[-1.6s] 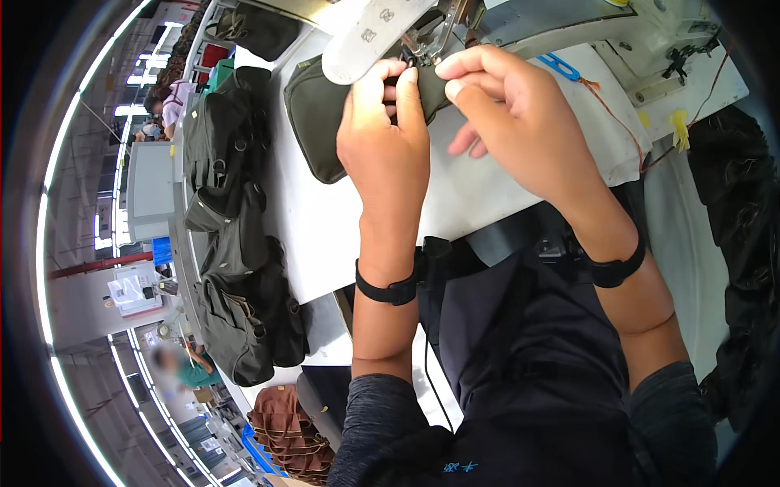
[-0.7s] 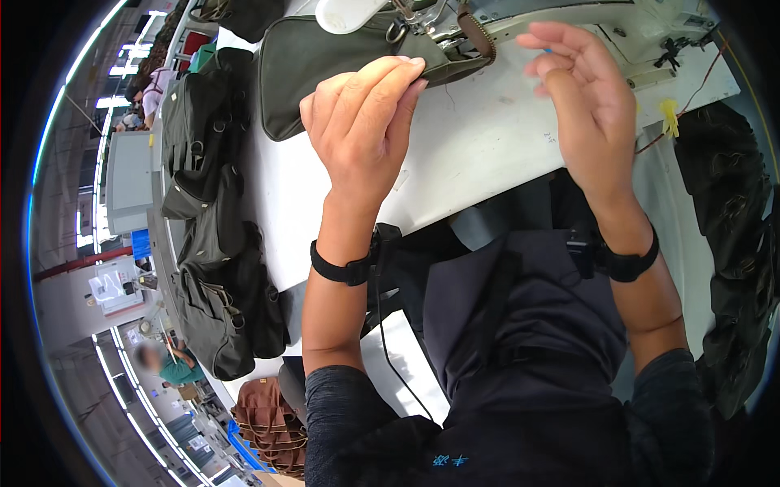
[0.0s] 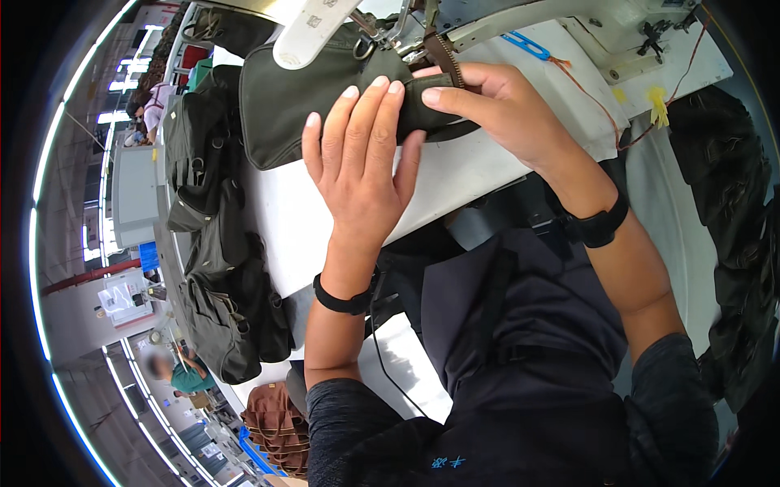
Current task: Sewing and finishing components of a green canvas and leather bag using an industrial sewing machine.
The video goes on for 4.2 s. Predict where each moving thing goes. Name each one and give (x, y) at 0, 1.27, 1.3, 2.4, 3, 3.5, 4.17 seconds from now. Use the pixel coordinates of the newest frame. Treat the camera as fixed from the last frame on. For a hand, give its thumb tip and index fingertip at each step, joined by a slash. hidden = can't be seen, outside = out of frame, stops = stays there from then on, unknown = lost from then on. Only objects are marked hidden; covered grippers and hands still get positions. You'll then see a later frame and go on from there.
olive green canvas bag: (335, 95) (334, 98) (333, 98) (319, 81) (316, 84) (313, 84) (315, 91)
left hand: (417, 129)/(397, 88) (397, 139)/(410, 90) (398, 140)/(410, 88) (384, 120)/(395, 63) (385, 124)/(394, 58) (375, 130)/(392, 60) (383, 129)/(396, 62)
right hand: (430, 90)/(414, 82) (432, 98)/(415, 92) (432, 98)/(416, 93) (422, 49)/(444, 74) (427, 12)/(428, 29) (440, 17)/(409, 9) (446, 65)/(415, 43)

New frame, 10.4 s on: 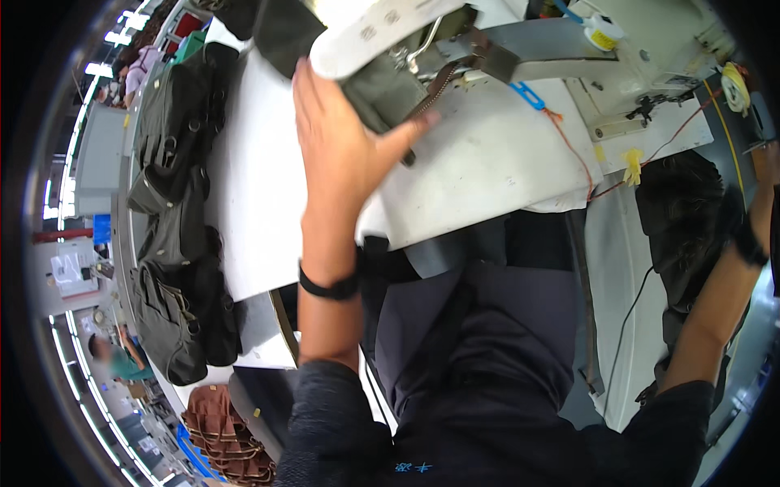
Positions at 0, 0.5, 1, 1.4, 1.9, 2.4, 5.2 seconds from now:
olive green canvas bag: (372, 91) (383, 65) (364, 65) (366, 68) (359, 67) (355, 57) (396, 72)
left hand: (418, 122)/(336, 51) (395, 95)/(423, 78) (404, 102)/(421, 84) (403, 104)/(423, 87) (400, 110)/(420, 90) (402, 106)/(420, 86) (366, 91)/(391, 52)

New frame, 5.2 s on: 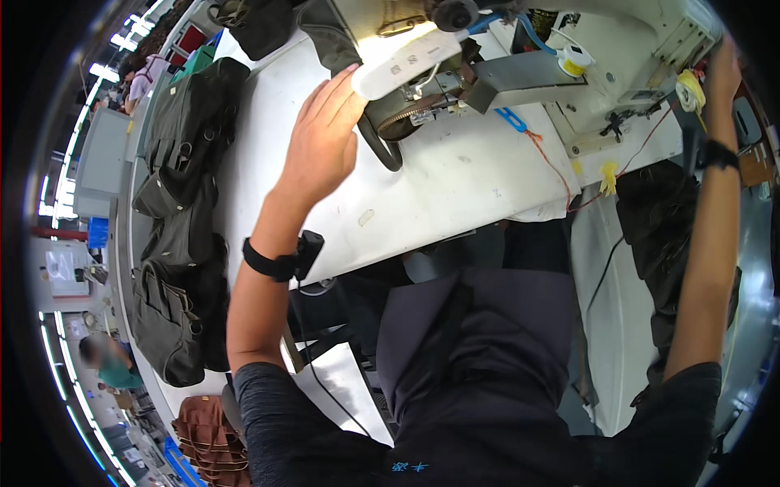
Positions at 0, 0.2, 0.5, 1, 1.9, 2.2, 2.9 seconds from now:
olive green canvas bag: (372, 107) (361, 118) (369, 80) (291, 90) (262, 212) stops
blue thread snips: (511, 119) (511, 119) (511, 119) (511, 119) (479, 127) (376, 181) (385, 178)
left hand: (346, 125)/(367, 90) (341, 112)/(373, 81) (359, 78)/(382, 56) (281, 130)/(303, 95) (332, 239)/(346, 207) stops

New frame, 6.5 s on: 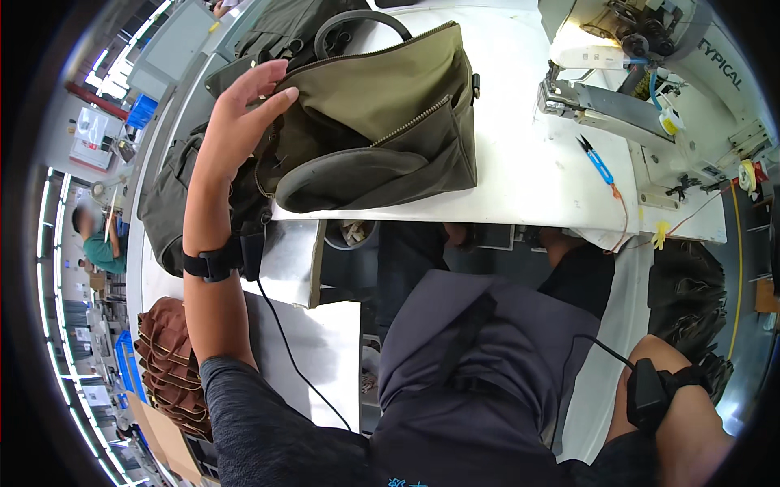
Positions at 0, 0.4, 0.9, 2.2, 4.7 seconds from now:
olive green canvas bag: (372, 122) (373, 117) (396, 130) (418, 207) (478, 279)
blue thread snips: (596, 161) (596, 161) (596, 161) (596, 161) (580, 163)
left hand: (293, 92)/(290, 67) (318, 68)/(322, 39) (393, 81)/(403, 67) (403, 76)/(386, 87) (373, 292)/(368, 311)

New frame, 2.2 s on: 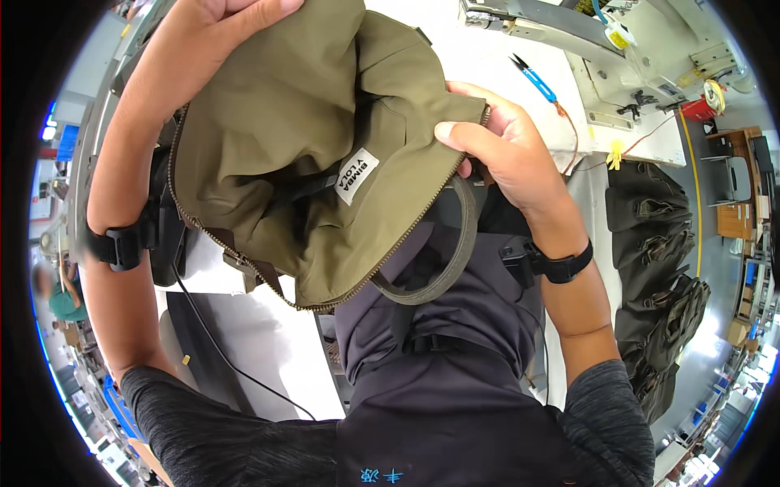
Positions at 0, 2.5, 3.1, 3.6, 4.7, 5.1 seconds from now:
olive green canvas bag: (323, 152) (413, 223) (401, 249) (383, 267) stops
blue thread snips: (535, 80) (515, 85) (574, 115) (399, 218) (392, 225) (393, 226)
left hand: (285, 9)/(271, 28) (295, 263)/(297, 286) (318, 222)/(327, 229) (336, 238)/(341, 216) (336, 228)/(341, 226) (335, 227)/(340, 225)
right hand: (442, 130)/(433, 91) (522, 100)/(521, 85) (572, 102)/(555, 90) (396, 227)/(392, 213) (379, 227)/(385, 221) (380, 229)/(385, 222)

